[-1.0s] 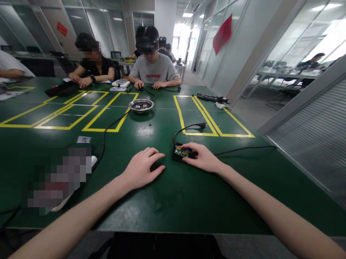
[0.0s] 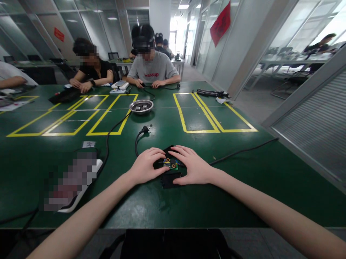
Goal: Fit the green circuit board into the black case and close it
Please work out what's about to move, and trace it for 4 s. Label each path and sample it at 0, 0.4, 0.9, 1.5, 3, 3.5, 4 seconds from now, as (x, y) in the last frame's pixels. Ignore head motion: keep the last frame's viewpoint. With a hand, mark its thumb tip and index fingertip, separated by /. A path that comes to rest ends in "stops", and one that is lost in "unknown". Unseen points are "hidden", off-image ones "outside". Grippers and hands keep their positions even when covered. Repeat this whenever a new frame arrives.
green circuit board with black cord: (170, 164) (171, 164) (171, 162) (172, 159) (172, 160) (173, 165) (174, 171)
left hand: (168, 168)/(168, 160) (164, 166)/(168, 158) (162, 162)/(166, 158) (161, 161)/(164, 160) (163, 164)/(164, 159) (162, 165)/(162, 166) (162, 172)/(166, 174)
right hand: (173, 184)/(167, 153) (169, 173)/(167, 158) (173, 169)/(167, 159) (173, 166)/(169, 156) (181, 164)/(176, 158) (185, 165)/(186, 166) (185, 172)/(187, 173)

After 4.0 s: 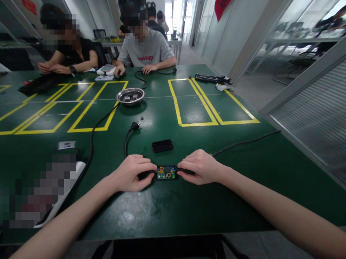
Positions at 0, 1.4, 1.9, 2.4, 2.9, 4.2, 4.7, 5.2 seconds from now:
green circuit board with black cord: (166, 172) (166, 165) (166, 166) (166, 166) (166, 166) hidden hidden hidden
black case bottom half: (167, 178) (166, 170) (167, 171) stops
black case lid: (162, 145) (162, 145) (162, 145) (164, 153) (164, 154) (165, 166) stops
left hand: (153, 172)/(157, 174) (153, 167)/(157, 167) (151, 157)/(155, 152) (151, 155)/(157, 151) (151, 154)/(156, 151) (158, 166)/(159, 163) (163, 168)/(159, 163) (168, 176)/(157, 172)
right hand: (178, 172)/(180, 171) (178, 164)/(179, 168) (176, 155)/(170, 145) (176, 154)/(174, 156) (176, 154)/(173, 153) (175, 168)/(169, 162) (170, 173)/(168, 164) (169, 175)/(169, 168)

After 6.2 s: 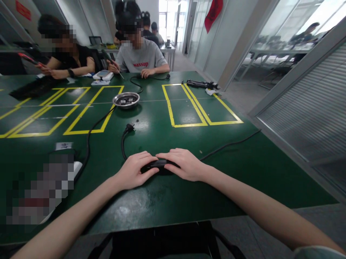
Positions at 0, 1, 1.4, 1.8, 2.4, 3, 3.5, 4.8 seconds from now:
black case bottom half: (161, 168) (163, 167) (162, 170) (165, 171) (166, 150) (216, 115) (217, 121) hidden
black case lid: (161, 163) (162, 162) (162, 165) (163, 167) (164, 145) (216, 112) (216, 118) hidden
left hand: (158, 168)/(159, 165) (156, 168)/(161, 157) (159, 171)/(160, 160) (160, 171)/(161, 164) (147, 157)/(154, 145) (152, 163)/(153, 162) (152, 164)/(153, 162) (152, 166)/(153, 164)
right hand: (162, 166)/(155, 157) (164, 171)/(163, 158) (163, 170)/(162, 162) (165, 175)/(163, 165) (172, 145)/(178, 146) (213, 114)/(220, 115) (214, 120)/(217, 118) unknown

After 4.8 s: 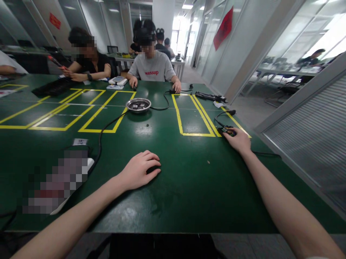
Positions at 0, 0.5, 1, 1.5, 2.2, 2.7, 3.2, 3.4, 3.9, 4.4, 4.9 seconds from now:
green circuit board with black cord: hidden (187, 158) (178, 169) (172, 158) (171, 158) (172, 164) (172, 168) (170, 166) (169, 162) stops
black case bottom half: hidden (179, 162) (176, 176) (172, 170) (172, 170) (172, 170) (172, 170) (172, 170) (171, 167) stops
black case lid: hidden (178, 148) (173, 156) (172, 149) (172, 149) (172, 149) (172, 149) (172, 149) (172, 149) (172, 149) (170, 151)
left hand: (159, 170)/(160, 168) (160, 168)/(163, 164) (163, 168)/(164, 165) (157, 159)/(158, 158) (157, 157)/(158, 158) (156, 161)/(156, 164) (161, 168)/(165, 167) (160, 165)/(162, 165) (158, 162)/(160, 164) (154, 163)/(160, 163) (159, 168)/(164, 156)

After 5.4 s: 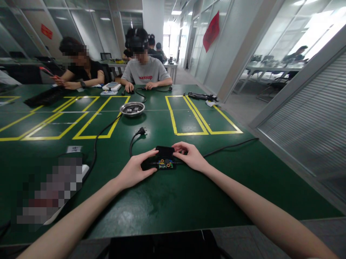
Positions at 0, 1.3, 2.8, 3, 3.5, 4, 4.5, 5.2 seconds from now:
black case bottom half: (166, 168) (166, 168) (166, 168) (164, 170) (166, 176) (172, 179) (166, 170) (164, 170)
black case lid: (165, 152) (164, 155) (166, 163) (164, 165) (165, 171) (172, 173) (165, 165) (163, 165)
left hand: (155, 169)/(159, 151) (153, 163)/(155, 154) (157, 170)/(160, 160) (160, 170)/(162, 162) (165, 177)/(167, 167) (162, 177)/(171, 167) (162, 171)/(159, 166) (163, 173)/(162, 163)
right hand: (173, 154)/(171, 149) (172, 156)/(170, 153) (169, 168)/(168, 162) (168, 170)/(168, 166) (165, 178)/(167, 170) (169, 171)/(171, 177) (165, 173)/(163, 164) (165, 171)/(160, 162)

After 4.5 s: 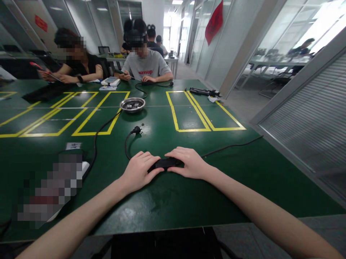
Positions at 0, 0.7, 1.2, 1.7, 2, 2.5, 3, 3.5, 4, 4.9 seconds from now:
green circuit board with black cord: (166, 161) (166, 161) (166, 161) (166, 161) (166, 161) (166, 161) (166, 161) (221, 123) (223, 123) (165, 177)
black case bottom half: (167, 167) (165, 167) (175, 150) (213, 125) (221, 126) (220, 126) (218, 126) (218, 126) (216, 125) (157, 189)
black case lid: (167, 162) (165, 162) (175, 146) (214, 121) (222, 122) (221, 122) (227, 122) (227, 122) (225, 120) (151, 169)
left hand: (163, 168)/(160, 163) (164, 170)/(163, 160) (159, 165)/(164, 153) (161, 171)/(163, 174) (160, 171)/(162, 174) (158, 167)/(160, 172) (161, 169)/(162, 172) (160, 168)/(162, 172) (160, 168)/(161, 172) (164, 174)/(157, 171)
right hand: (166, 170)/(164, 161) (166, 168)/(161, 158) (174, 152)/(169, 139) (211, 123)/(214, 116) (218, 124)/(223, 120) (220, 123)/(222, 119) (233, 118)/(229, 120) (219, 122)/(228, 115) (219, 125)/(221, 121) (160, 186)/(149, 175)

